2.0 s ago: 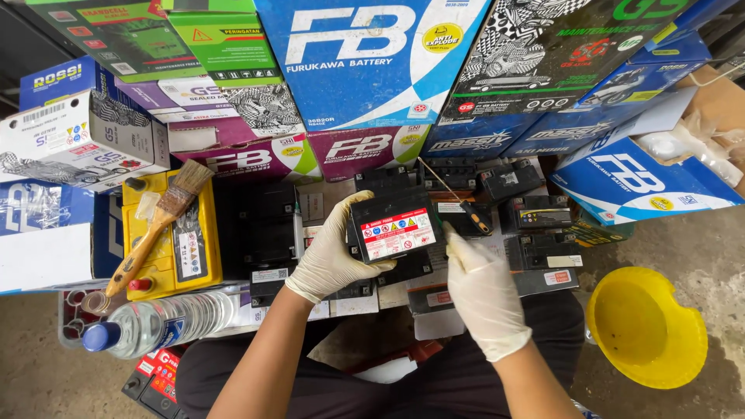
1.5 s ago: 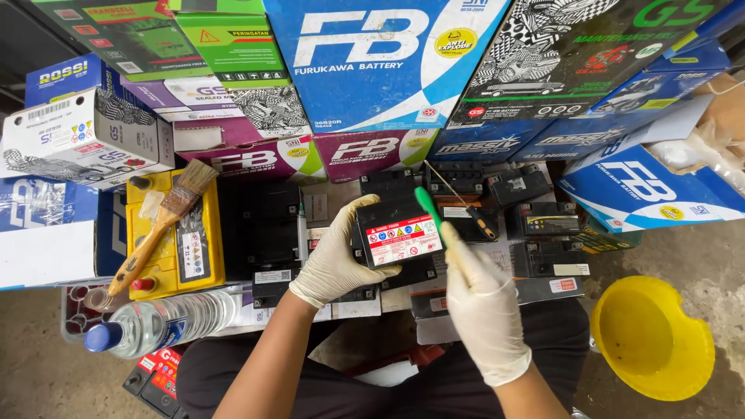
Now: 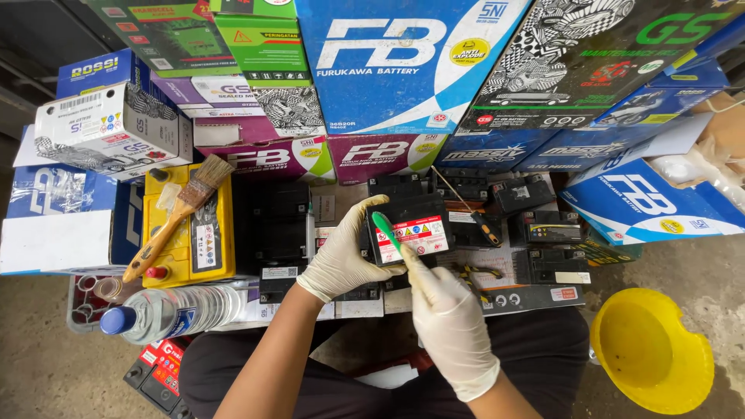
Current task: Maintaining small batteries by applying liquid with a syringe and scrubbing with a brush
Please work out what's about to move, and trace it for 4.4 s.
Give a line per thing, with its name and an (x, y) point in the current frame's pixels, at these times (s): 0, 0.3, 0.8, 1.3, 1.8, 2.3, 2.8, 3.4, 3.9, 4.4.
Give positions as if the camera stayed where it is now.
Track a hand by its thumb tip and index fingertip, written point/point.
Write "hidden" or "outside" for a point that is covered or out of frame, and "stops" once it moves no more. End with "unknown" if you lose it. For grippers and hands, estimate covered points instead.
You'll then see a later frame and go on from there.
green toothbrush: (391, 236) (416, 236) (559, 233) (545, 220) (545, 233) stops
small black battery with red and white warning label: (409, 229) (408, 230) (409, 232) (409, 231) (434, 267) (396, 277) (325, 183) (326, 187) (334, 195) (338, 199)
clear plastic syringe: (310, 233) (310, 233) (310, 233) (310, 233) (310, 233) (310, 233) (303, 235) (295, 227) (283, 226) (282, 228)
left hand: (402, 269)/(384, 198) (403, 269)/(383, 194) (408, 276)/(381, 179) (409, 277)/(389, 192) (429, 295)/(431, 246) (381, 299)/(409, 287) (305, 254)/(299, 226) (303, 247)/(302, 230) (295, 247)/(290, 225) (293, 248)/(290, 226)
right hand: (415, 279)/(405, 246) (439, 286)/(431, 248) (565, 265)/(567, 249) (550, 238)/(559, 224) (452, 309)/(458, 198) (388, 324)/(371, 262) (322, 215)/(320, 151) (321, 214)/(319, 161) (331, 218)/(329, 177) (336, 224)/(337, 188)

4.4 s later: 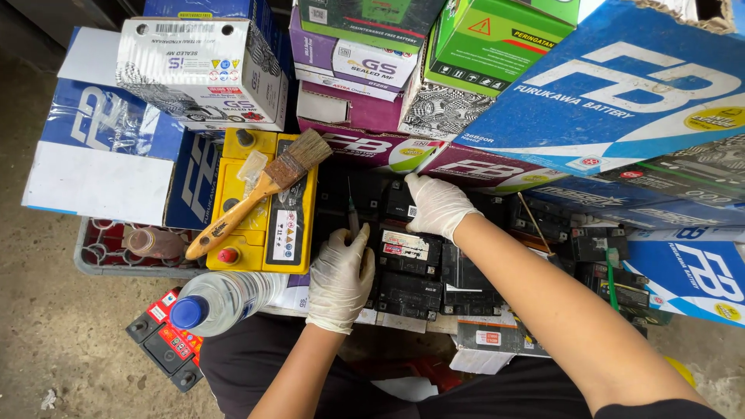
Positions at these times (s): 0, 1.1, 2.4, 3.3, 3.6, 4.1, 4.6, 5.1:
green toothbrush: (612, 283) (612, 283) (612, 283) (612, 283) (612, 283) (616, 284) (628, 282) (541, 284)
small black battery with white QR sticker: (346, 288) (346, 288) (329, 335) (558, 287) (556, 281) (544, 273) (535, 268) (541, 272)
left hand: (366, 252)/(367, 226) (329, 325)/(310, 291) (322, 351)/(286, 296) (549, 329)/(518, 243) (547, 320)/(511, 236) (531, 267)/(513, 218) (525, 260)/(511, 222) (525, 263)/(527, 234)
right hand: (405, 229)/(412, 189) (352, 323)/(375, 273) (352, 358)/(342, 312) (563, 326)/(573, 253) (562, 320)/(571, 241) (632, 301)/(653, 291) (648, 311)/(650, 298) (577, 352)/(592, 308)

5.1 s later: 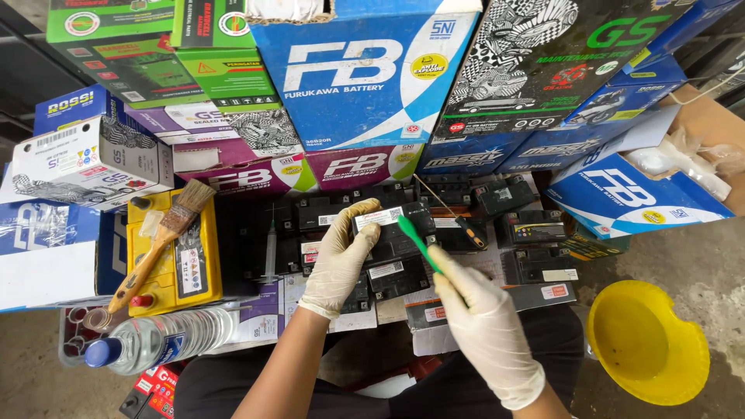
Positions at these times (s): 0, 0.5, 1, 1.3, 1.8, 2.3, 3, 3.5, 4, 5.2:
green toothbrush: (419, 243) (428, 228) (418, 244) (424, 223) (431, 228) (418, 236) (416, 252) (409, 260) (408, 260) (390, 268)
right hand: (437, 287)/(433, 246) (444, 275)/(441, 237) (438, 285)/(431, 252) (437, 267)/(434, 232) (447, 272)/(445, 237) (437, 281)/(431, 245) (441, 298)/(436, 261) (434, 306)/(430, 269) (433, 305)/(428, 270) (420, 301)/(407, 275)

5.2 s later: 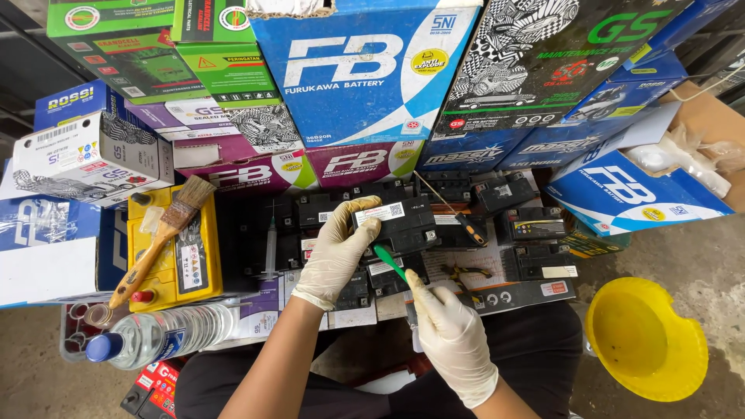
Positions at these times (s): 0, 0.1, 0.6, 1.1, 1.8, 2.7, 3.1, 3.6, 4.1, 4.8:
green toothbrush: (393, 265) (393, 262) (411, 267) (448, 251) (447, 258) (454, 258) (454, 260) (472, 242) (376, 234) (375, 223)
left hand: (375, 222)/(379, 202) (375, 220)/(379, 201) (375, 223)/(379, 202) (379, 220)/(375, 202) (380, 221)/(376, 203) (375, 224)/(379, 205) (377, 225)/(381, 206) (375, 223)/(378, 202) (359, 232)/(356, 203) (362, 235)/(357, 204)
right hand: (424, 298)/(411, 272) (421, 301)/(409, 272) (450, 284)/(431, 267) (492, 259)/(475, 252) (480, 275)/(464, 262) (470, 290)/(468, 263) (467, 296)/(464, 269) (488, 289)/(484, 250) (400, 277)/(390, 241) (399, 270)/(387, 230)

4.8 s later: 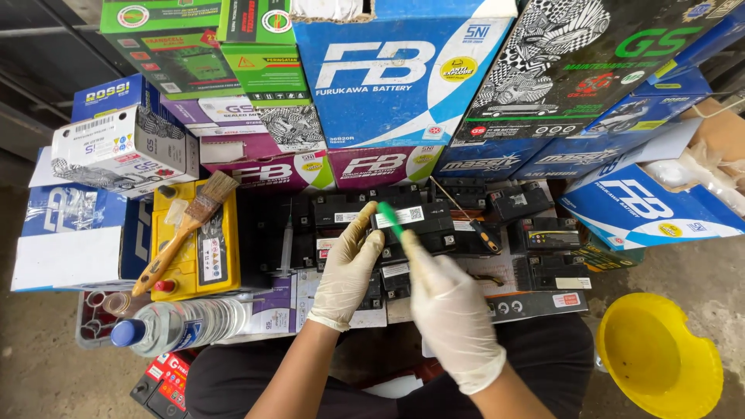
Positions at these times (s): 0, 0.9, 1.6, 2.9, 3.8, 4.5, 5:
green toothbrush: (395, 223) (400, 227) (393, 231) (441, 223) (416, 243) (431, 250) (398, 277)
left hand: (380, 235)/(375, 205) (378, 237)/(370, 208) (379, 235)/(372, 205) (373, 279)/(388, 228) (379, 282)/(392, 227) (344, 275)/(386, 226) (337, 258)/(387, 228)
right hand: (416, 271)/(406, 231) (427, 274)/(417, 235) (414, 274)/(407, 239) (458, 273)/(455, 232) (438, 290)/(431, 254) (452, 298)/(449, 261) (434, 299)/(418, 278)

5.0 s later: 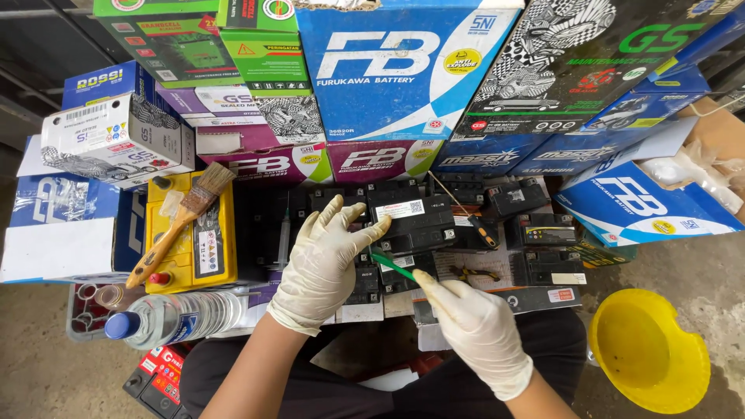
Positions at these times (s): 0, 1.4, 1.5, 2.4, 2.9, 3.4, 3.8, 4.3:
green toothbrush: (397, 268) (402, 268) (418, 265) (404, 263) (403, 261) (437, 259) (444, 262) (470, 258)
left hand: (336, 249)/(387, 219) (392, 219)/(380, 206) (393, 219)/(370, 183) (390, 216)/(387, 193) (388, 215)/(386, 192) (387, 215)/(383, 192) (391, 219)/(387, 187) (446, 264)/(449, 181)
right hand: (433, 290)/(417, 269) (430, 273)/(426, 269) (442, 273)/(440, 268) (435, 270)/(431, 260) (434, 267)/(429, 259) (464, 266)/(461, 261) (473, 271)/(464, 265) (473, 298)/(482, 264)

